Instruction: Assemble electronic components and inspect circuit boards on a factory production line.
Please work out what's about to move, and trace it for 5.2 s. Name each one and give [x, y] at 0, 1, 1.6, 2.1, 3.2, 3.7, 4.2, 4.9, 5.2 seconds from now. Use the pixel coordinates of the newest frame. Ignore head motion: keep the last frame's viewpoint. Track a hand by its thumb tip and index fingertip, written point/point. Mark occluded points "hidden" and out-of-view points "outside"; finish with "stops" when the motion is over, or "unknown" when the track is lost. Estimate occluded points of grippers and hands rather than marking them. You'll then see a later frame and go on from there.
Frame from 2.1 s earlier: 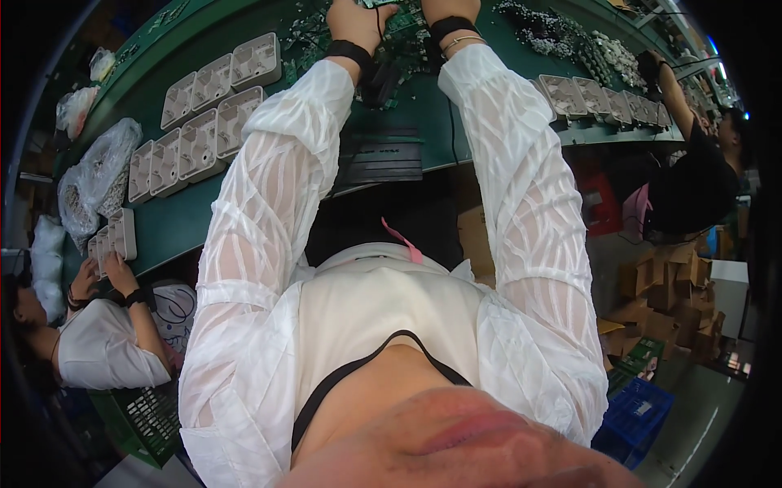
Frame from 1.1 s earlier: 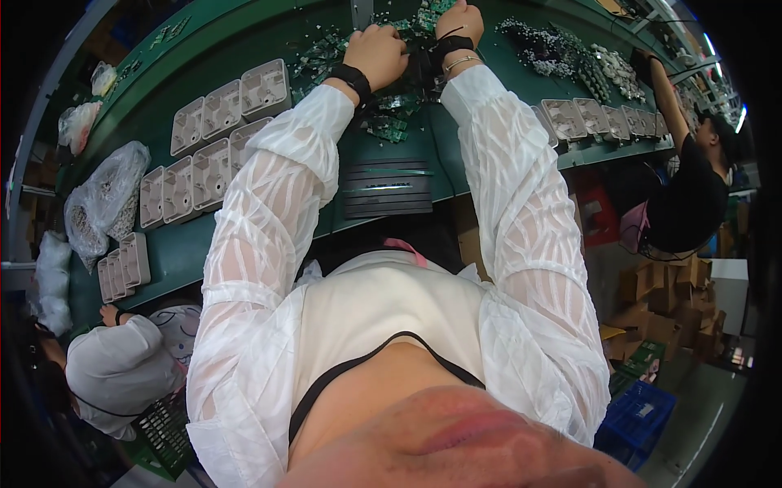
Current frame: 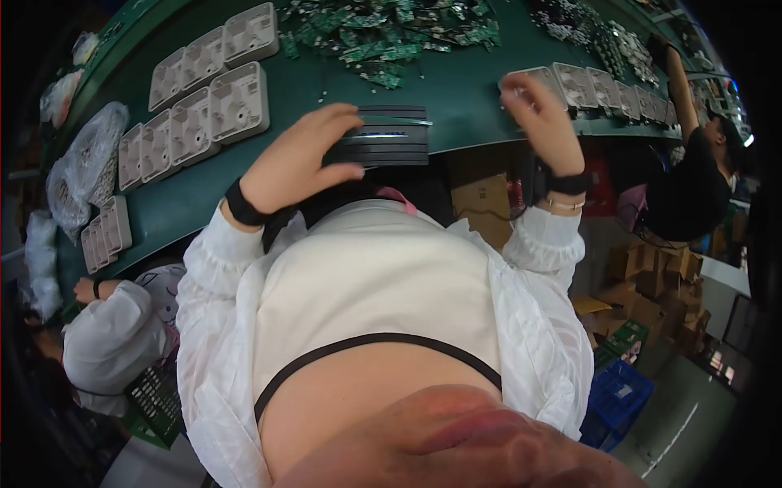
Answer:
green circuit board panel with wires: hidden hidden hidden [586, 22] [582, 14] [589, 15] [597, 1] [566, 12] [415, 131]
left hand: [353, 165]/[358, 119] [370, 183]/[367, 110] [359, 172]/[348, 129] [350, 173]/[345, 140] [356, 171]/[352, 138] [364, 171]/[356, 134] [376, 169]/[364, 120] [389, 168]/[361, 92] [393, 175]/[397, 145]
right hand: [510, 93]/[509, 76] [601, 80]/[614, 85] [625, 48]/[633, 53] [581, 17]/[585, 23] [578, 14]/[570, 2] [609, 8]/[604, 8] outside [659, 9]/[641, 8] [521, 120]/[497, 110]

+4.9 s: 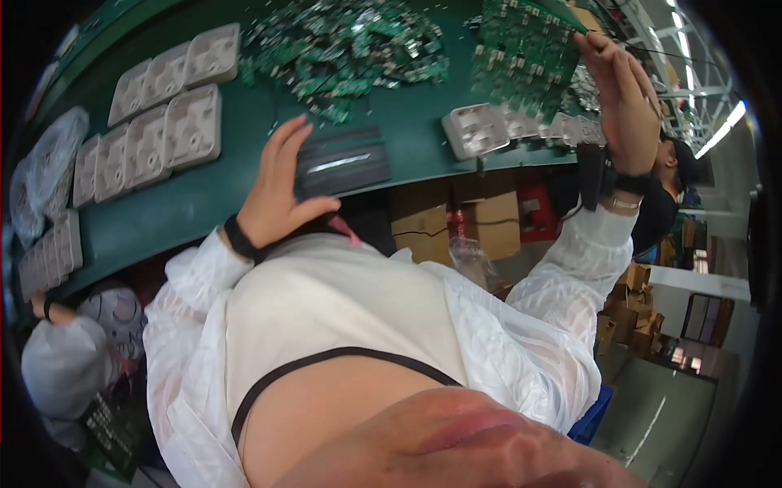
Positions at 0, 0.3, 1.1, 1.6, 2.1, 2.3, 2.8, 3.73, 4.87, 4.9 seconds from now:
green circuit board panel with wires: [525, 57] [360, 171] [405, 196] [372, 160] [360, 158] [335, 150] [336, 147] [415, 143] [339, 248] [338, 250]
left hand: [333, 203]/[313, 128] [336, 212]/[342, 181] [330, 219]/[331, 192] [310, 201]/[313, 177] [295, 191]/[308, 177] [277, 187]/[293, 171] [280, 189]/[293, 173] [329, 217]/[333, 186] [313, 274]/[326, 257] [317, 273]/[329, 253]
right hand: [624, 57]/[604, 56] [463, 166]/[441, 156] [429, 198]/[433, 186] [383, 156]/[399, 141] [373, 155]/[384, 138] [351, 149]/[363, 130] [339, 85]/[344, 68] [444, 163]/[417, 147] [340, 251]/[338, 219] [347, 248]/[347, 217]

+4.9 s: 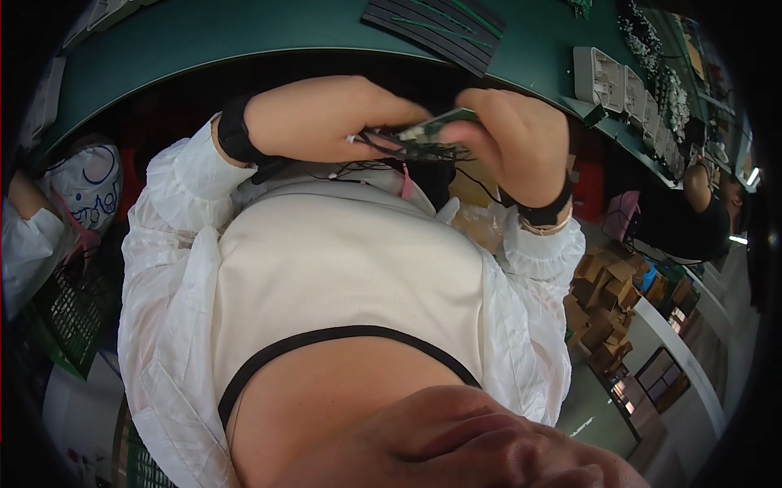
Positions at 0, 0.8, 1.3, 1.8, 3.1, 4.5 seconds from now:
green circuit board panel with wires: [426, 132] [522, 18] outside [497, 6] outside hidden
left hand: [377, 153]/[403, 132] [414, 85]/[429, 24] [432, 71]/[439, 5] [427, 71]/[443, 5] outside unknown
right hand: [444, 133]/[463, 91] outside outside outside unknown

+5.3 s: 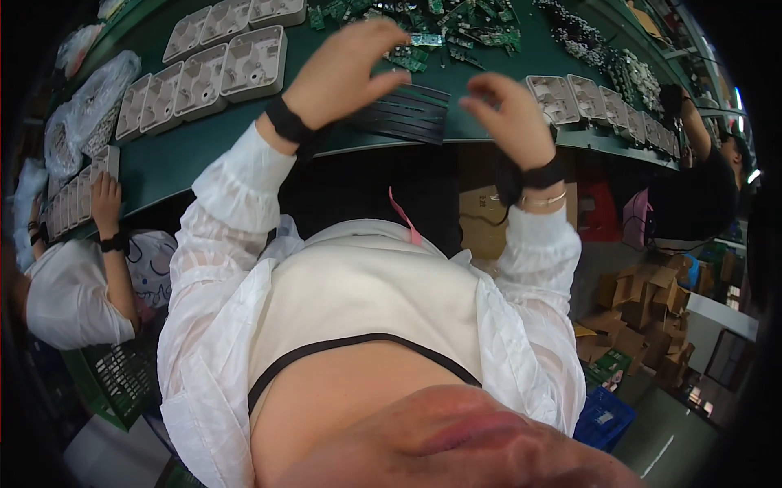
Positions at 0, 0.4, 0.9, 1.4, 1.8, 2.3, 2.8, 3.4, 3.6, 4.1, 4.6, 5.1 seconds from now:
dark slotted block: [401, 111] [405, 112] [407, 112] [383, 72] [376, 70] [357, 84] [357, 80] [359, 69] [377, 77] [471, 129] [451, 127] [481, 138]
thin green circuit board edge strips: [408, 105] [408, 105] [408, 105] [366, 78] [355, 63] [338, 65] [321, 48] [331, 26] [334, 38] [340, 69] [364, 82] [461, 153]
left hand: [399, 70]/[399, 19] [384, 146]/[395, 78] [409, 148]/[384, 86] [412, 118]/[357, 59] [389, 94]/[352, 55] [340, 62]/[343, 50] [355, 50]/[348, 37] [353, 37]/[351, 31] [345, 28]/[341, 14] [330, 49]/[341, 48] [356, 63]/[371, 55] [451, 147]/[472, 135]
right hand: [464, 97]/[472, 78] [427, 146]/[448, 113] [459, 122]/[469, 106] [400, 78]/[411, 48] [399, 72]/[409, 40] [394, 79]/[402, 48] [388, 82]/[394, 48] [379, 91]/[388, 52] [404, 87]/[413, 56] [503, 150]/[509, 135] [457, 153]/[494, 138] [417, 181]/[411, 169]

